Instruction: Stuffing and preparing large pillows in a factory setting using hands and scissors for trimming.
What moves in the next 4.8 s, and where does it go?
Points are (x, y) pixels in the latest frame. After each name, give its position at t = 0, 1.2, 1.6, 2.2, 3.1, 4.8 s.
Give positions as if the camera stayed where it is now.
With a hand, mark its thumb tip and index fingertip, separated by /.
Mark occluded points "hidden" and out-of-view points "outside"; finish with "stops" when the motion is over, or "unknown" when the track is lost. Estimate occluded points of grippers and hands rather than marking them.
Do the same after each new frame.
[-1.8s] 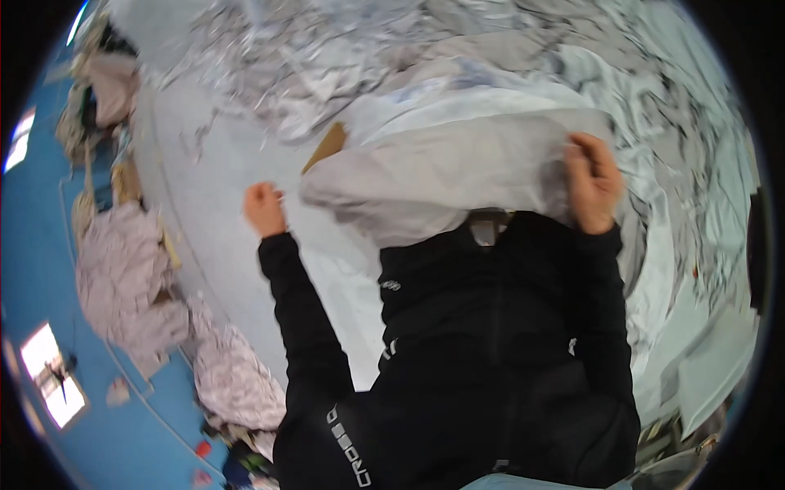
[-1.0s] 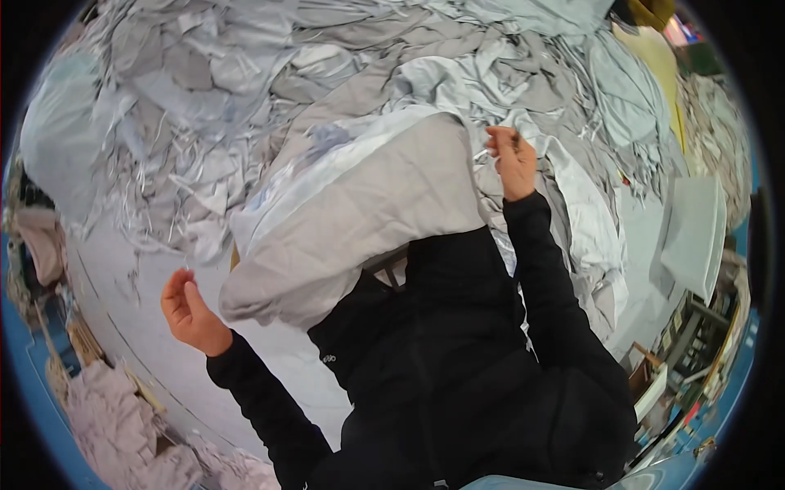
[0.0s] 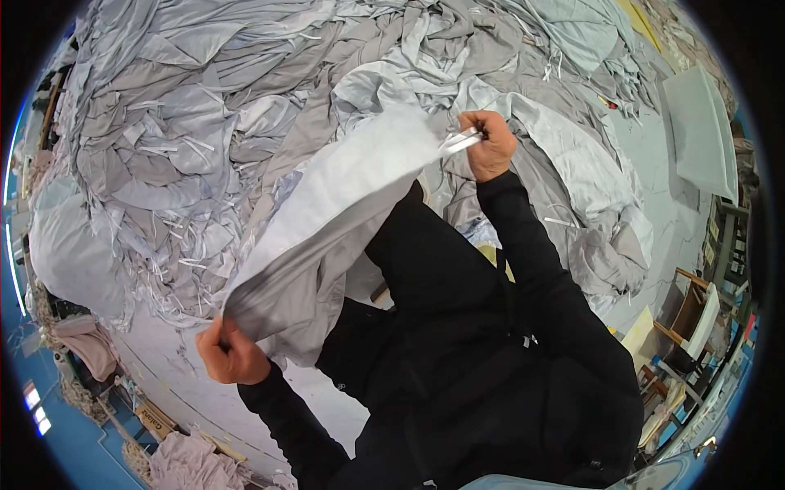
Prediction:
grey and pale blue fabric cover: (325, 227) (312, 241) (354, 202) (379, 201) (324, 246) (127, 359)
left hand: (227, 313)/(221, 317) (311, 345)/(237, 326) (254, 304)/(243, 300) (328, 290)/(271, 268) (447, 336)/(451, 323) unknown
right hand: (461, 119)/(469, 117) (361, 202)/(343, 194) (518, 56)/(521, 36) (535, 8)/outside (489, 173)/(461, 127) outside

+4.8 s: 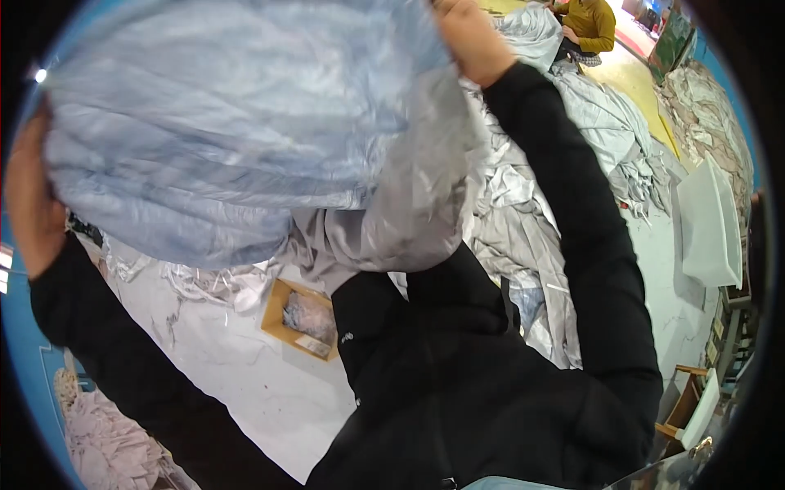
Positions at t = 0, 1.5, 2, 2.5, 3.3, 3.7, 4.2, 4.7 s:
grey and pale blue fabric cover: (264, 135) (439, 118) (477, 124) (381, 159) (391, 231) (383, 244) (394, 224) (418, 210)
left hand: (58, 123)/(68, 117) (274, 189)/(269, 190) (373, 214)/(347, 189) (148, 275)/(142, 271) (245, 270)/(246, 283) (256, 261)/(259, 271) (240, 256)/(235, 270) (231, 261)/(233, 270)

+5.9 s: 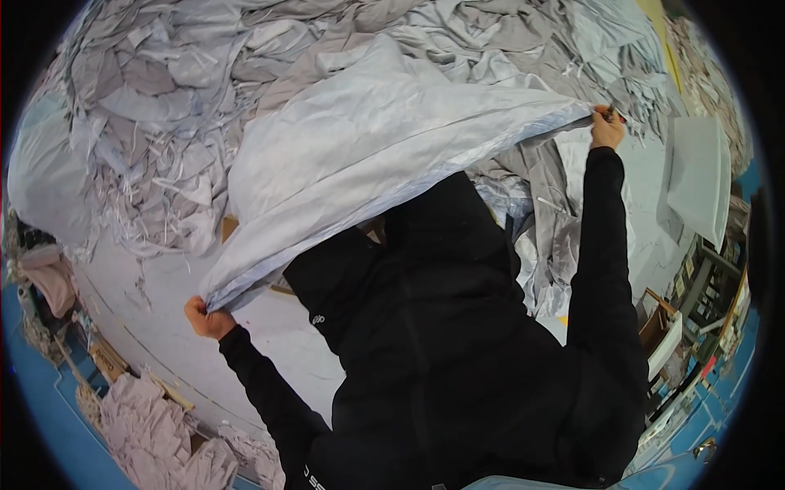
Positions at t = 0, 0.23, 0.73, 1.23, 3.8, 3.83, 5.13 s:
grey and pale blue fabric cover: (374, 153) (369, 159) (348, 173) (278, 218) (440, 50) (444, 48) (388, 141)
small black thread snips: (611, 114) (615, 107) (621, 99) (493, 74) hidden hidden (574, 170)
left hand: (203, 298)/(203, 304) (202, 304)/(202, 307) (202, 314)/(203, 319) (207, 296)/(207, 317) (146, 231)/(143, 231) (146, 235)/(144, 235) (146, 241)/(150, 232)
right hand: (593, 110)/(596, 106) (598, 104)/(601, 101) (605, 99)/(606, 95) (467, 101)/(461, 71) unknown

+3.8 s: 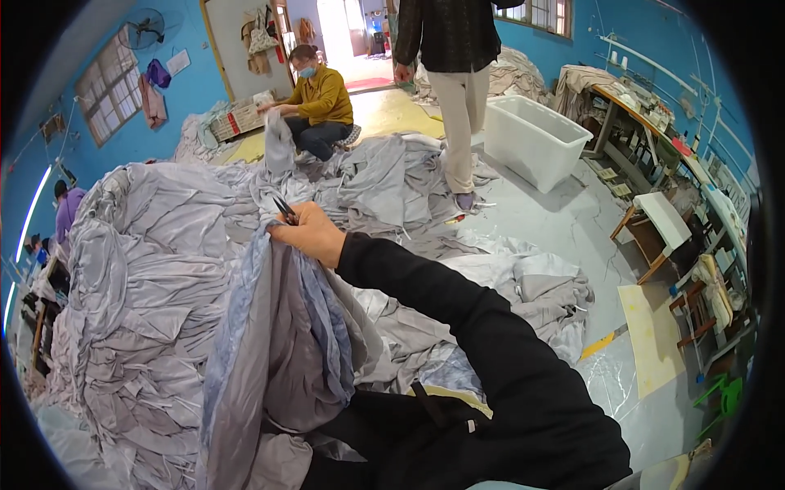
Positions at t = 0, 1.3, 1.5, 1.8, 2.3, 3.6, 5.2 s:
grey and pale blue fabric cover: (276, 349) (292, 407) (298, 393) (278, 373) (269, 390) (287, 374) (271, 428)
small black thread snips: (286, 211) (369, 338) (353, 364) (333, 381) (337, 435) (336, 427) (335, 418)
left hand: outside outside outside (242, 488)/(241, 483) (281, 471)/(286, 467) (275, 467)/(278, 463) outside/(244, 489)
right hand: (269, 233)/(279, 238) (358, 356)/(359, 356) (338, 376)/(337, 370) (325, 382)/(313, 376) (341, 429)/(327, 427) (334, 426)/(324, 422) (335, 418)/(325, 418)

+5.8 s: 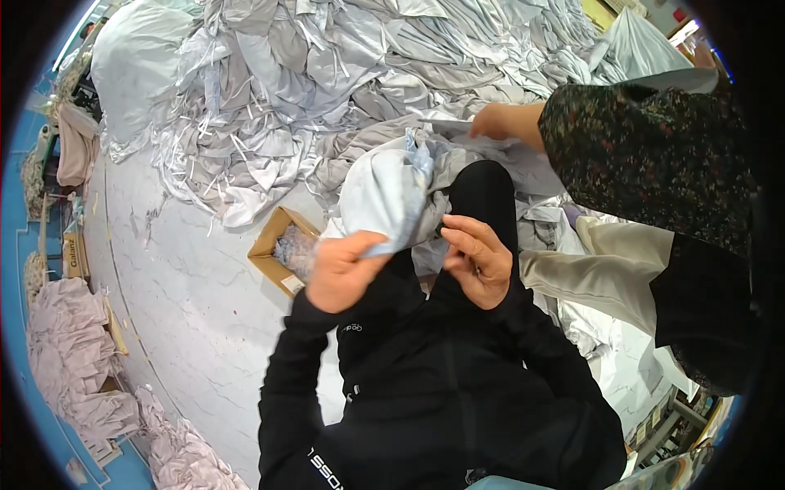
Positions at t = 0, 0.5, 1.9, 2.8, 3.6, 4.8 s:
grey and pale blue fabric cover: (386, 190) (438, 187) (436, 200) (481, 187) (469, 190) (469, 182)
small black thread snips: (470, 261) (443, 289) (425, 293) (428, 285) (442, 276) (437, 272)
left hand: (376, 253)/(383, 243) (415, 285)/(413, 283) (402, 284)/(405, 282) (401, 271)/(404, 271) (455, 154)/(469, 149) (410, 230)/(408, 222)
right hand: (444, 263)/(451, 230) (430, 283)/(426, 268) (426, 296)/(421, 280) (429, 287)/(426, 272) (444, 278)/(437, 265) (441, 270)/(436, 259)

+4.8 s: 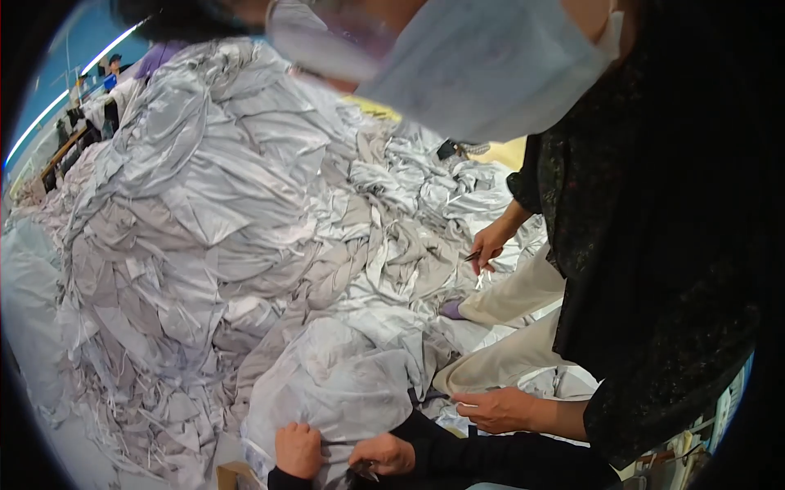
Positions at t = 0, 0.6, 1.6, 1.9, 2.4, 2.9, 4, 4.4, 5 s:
grey and pale blue fabric cover: (337, 386) (322, 419) (325, 424) (322, 428) (318, 432) (321, 435) (302, 446) (304, 437) (326, 383)
small black thread snips: (363, 469) (378, 427) (387, 386) (371, 399) (376, 392) (363, 387) (357, 361) (347, 367) (379, 359)
left hand: (322, 448)/(316, 444) (337, 466)/(319, 446) (312, 481)/(310, 480) (293, 451)/(277, 446) (267, 460)/(267, 461) outside (239, 483)/(243, 481) (228, 481)/(232, 481) (294, 392)/(282, 377)
right hand: (365, 465)/(355, 462) (356, 431)/(358, 427) (375, 395)/(377, 393) (359, 405)/(360, 400) (366, 396)/(367, 393) (351, 394)/(352, 389) (345, 374)/(348, 372) (341, 380)/(344, 381) (368, 371)/(367, 357)

